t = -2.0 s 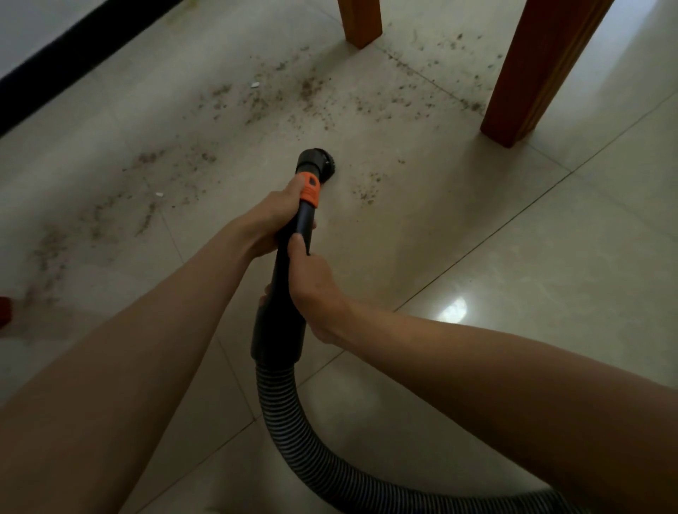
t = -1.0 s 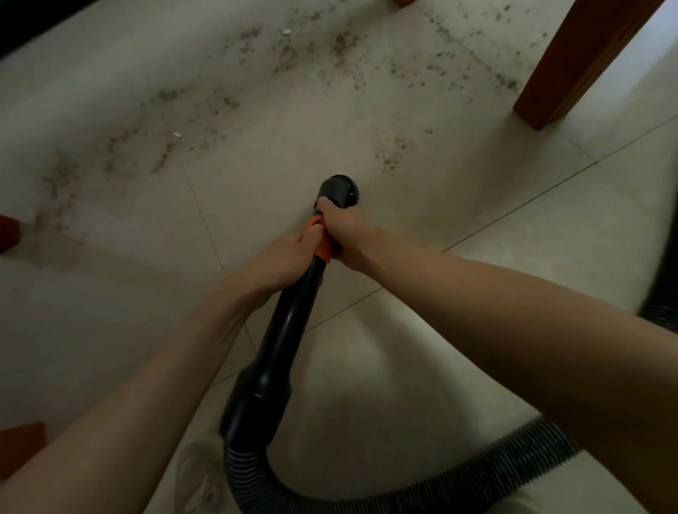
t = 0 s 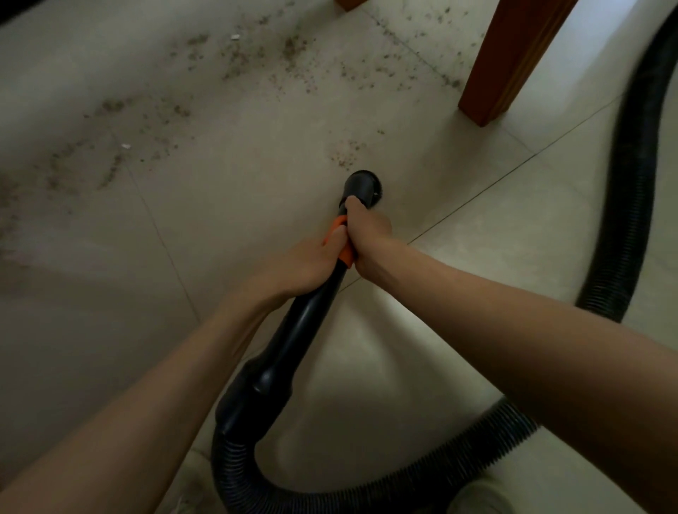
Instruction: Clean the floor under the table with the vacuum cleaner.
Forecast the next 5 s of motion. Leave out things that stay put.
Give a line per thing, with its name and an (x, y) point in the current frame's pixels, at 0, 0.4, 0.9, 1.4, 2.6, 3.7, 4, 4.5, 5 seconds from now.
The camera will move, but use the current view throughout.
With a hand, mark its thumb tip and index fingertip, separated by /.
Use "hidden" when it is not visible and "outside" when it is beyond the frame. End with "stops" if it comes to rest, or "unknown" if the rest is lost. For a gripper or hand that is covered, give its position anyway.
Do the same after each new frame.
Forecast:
black vacuum hose with orange-collared nozzle: (286, 348) (319, 339) (326, 309) (274, 315) (292, 273) (312, 246) (301, 269) (292, 265) (357, 242)
left hand: (345, 220)/(352, 258) (383, 232)/(385, 275) (384, 213)/(379, 255) (302, 215)/(312, 250) (341, 172)/(340, 217) (359, 149)/(358, 192) (342, 172)/(344, 218) (350, 170)/(341, 218) (433, 153)/(414, 201)
right hand: (348, 203)/(342, 217) (396, 199)/(387, 211) (398, 166)/(389, 181) (309, 163)/(311, 181) (347, 144)/(343, 159) (366, 124)/(364, 140) (338, 143)/(333, 157) (343, 156)/(345, 166) (427, 123)/(423, 154)

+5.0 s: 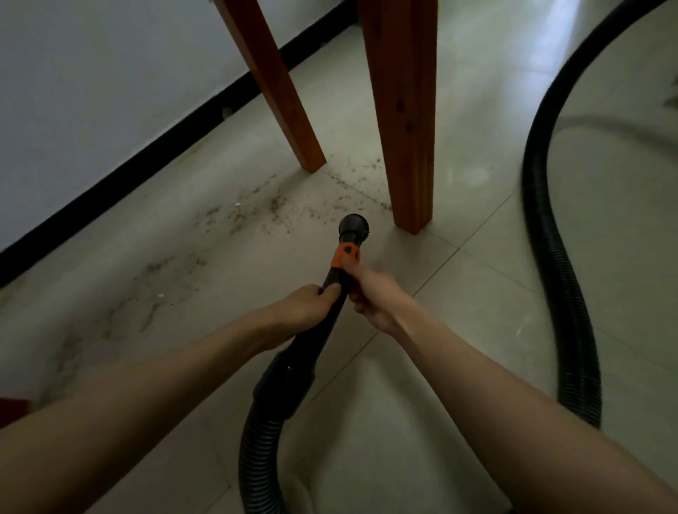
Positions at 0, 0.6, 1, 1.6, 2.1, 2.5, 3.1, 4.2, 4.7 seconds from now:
black vacuum hose with orange-collared nozzle: (303, 351) (372, 323) (355, 347) (332, 324) (325, 305) (317, 304) (308, 292) (302, 276) (307, 272)
left hand: (340, 282)/(338, 314) (327, 256)/(348, 270) (353, 239)/(353, 256) (349, 228)/(351, 250) (339, 218)/(349, 240) (329, 217)/(339, 238) (316, 211)/(325, 231) (321, 195)/(329, 221) (326, 192)/(337, 220)
right hand: (340, 260)/(342, 280) (348, 243)/(357, 259) (340, 259)/(338, 281) (338, 256)/(329, 278) (330, 237)/(321, 259) (319, 236)/(311, 258) (306, 228)/(300, 248) (311, 218)/(301, 242) (316, 213)/(306, 236)

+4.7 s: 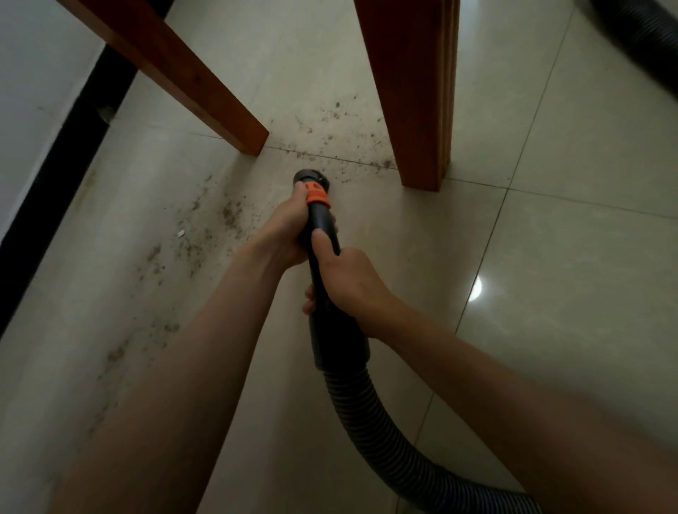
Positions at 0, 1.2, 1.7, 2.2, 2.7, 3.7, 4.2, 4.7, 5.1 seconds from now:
black vacuum hose with orange-collared nozzle: (331, 316) (328, 320) (321, 292) (300, 319) (312, 347) (295, 360) (359, 312) (378, 324) (439, 369)
left hand: (303, 184)/(334, 218) (269, 245)/(282, 263) (283, 190)/(301, 215) (247, 240)/(264, 256) (248, 275)/(265, 287) (223, 284)/(248, 300) (295, 229)/(317, 254) (307, 232)/(335, 251) (315, 265)/(339, 271)
right hand: (311, 229)/(307, 266) (283, 266)/(287, 305) (293, 222)/(289, 259) (257, 265)/(261, 298) (262, 297)/(270, 332) (230, 311)/(242, 352) (298, 258)/(302, 305) (307, 263)/(316, 312) (345, 317)/(369, 360)

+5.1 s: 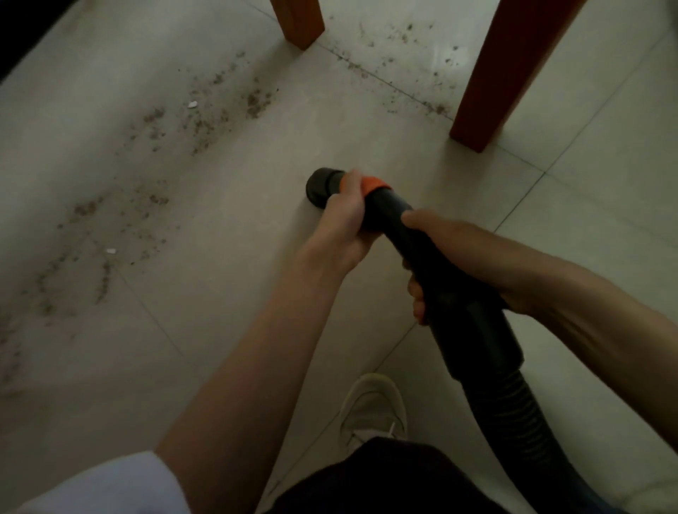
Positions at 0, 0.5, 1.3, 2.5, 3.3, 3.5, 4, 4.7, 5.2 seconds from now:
black vacuum hose with orange-collared nozzle: (450, 297) (463, 340) (409, 236) (402, 208) (488, 159) (489, 154) (495, 171) (476, 147) (454, 120)
left hand: (358, 172)/(375, 189) (406, 185)/(425, 212) (465, 98)/(458, 138) (452, 79)/(442, 125) (489, 38)/(471, 84) (502, 31)/(484, 81) (494, 52)/(483, 90) (475, 31)/(448, 76) (454, 19)/(450, 56)
right hand: (392, 219)/(399, 266) (423, 226)/(414, 274) (440, 155)/(413, 187) (434, 121)/(402, 160) (499, 97)/(486, 121) (502, 78)/(509, 104) (509, 90)/(511, 115) (482, 73)/(475, 108) (459, 48)/(453, 84)

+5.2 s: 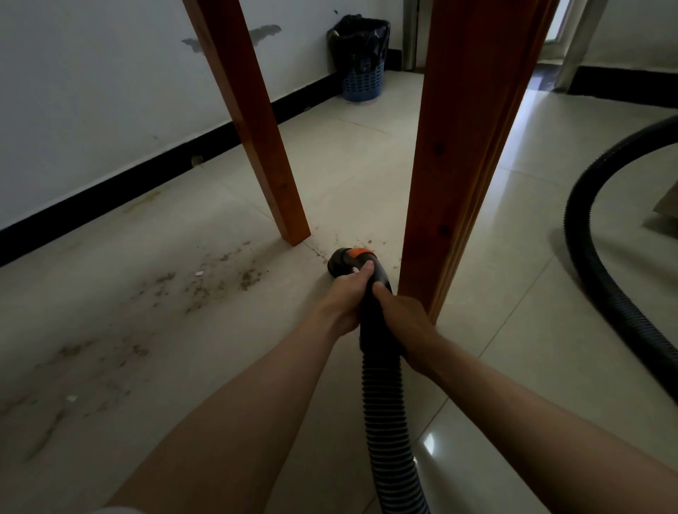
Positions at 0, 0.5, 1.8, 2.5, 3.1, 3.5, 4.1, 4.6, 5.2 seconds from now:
black vacuum hose with orange-collared nozzle: (376, 329) (372, 312) (363, 293) (347, 289) (334, 288) (329, 312) (322, 324) (325, 358) (317, 377)
left hand: (373, 266)/(378, 281) (370, 255)/(376, 269) (355, 244)/(350, 255) (338, 240)/(343, 248) (333, 242)/(340, 248) (328, 243)/(331, 255) (342, 248)/(342, 265) (344, 282)/(341, 295) (356, 314)/(352, 331)
right hand: (373, 287)/(369, 308) (367, 275)/(362, 297) (349, 258)/(351, 278) (339, 253)/(336, 271) (331, 249)/(330, 269) (324, 272)/(325, 287) (326, 281)/(331, 292) (326, 318)/(323, 334) (356, 305)/(351, 318)

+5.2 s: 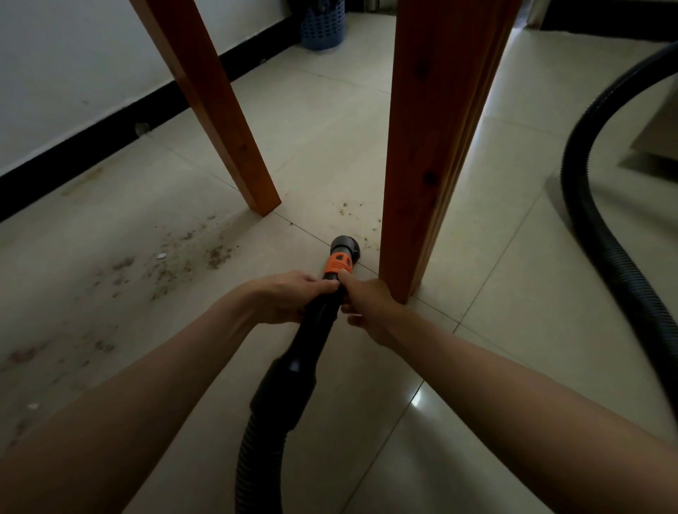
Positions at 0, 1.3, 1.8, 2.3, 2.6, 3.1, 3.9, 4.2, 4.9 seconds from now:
black vacuum hose with orange-collared nozzle: (302, 355) (188, 478) (187, 437) (173, 419) (144, 439) (121, 456) (80, 491) outside outside
left hand: (338, 283)/(335, 302) (190, 393)/(210, 414) (152, 376)/(162, 394) (127, 366)/(145, 378) (92, 388)/(113, 397) (63, 410)/(90, 416) (1, 467)/(37, 466) outside/(26, 476) outside/(2, 482)
right hand: (337, 273)/(333, 288) (217, 393)/(214, 429) (165, 423)/(184, 445) (133, 394)/(134, 440) (93, 421)/(100, 462) (70, 438)/(74, 484) (6, 497)/outside outside outside

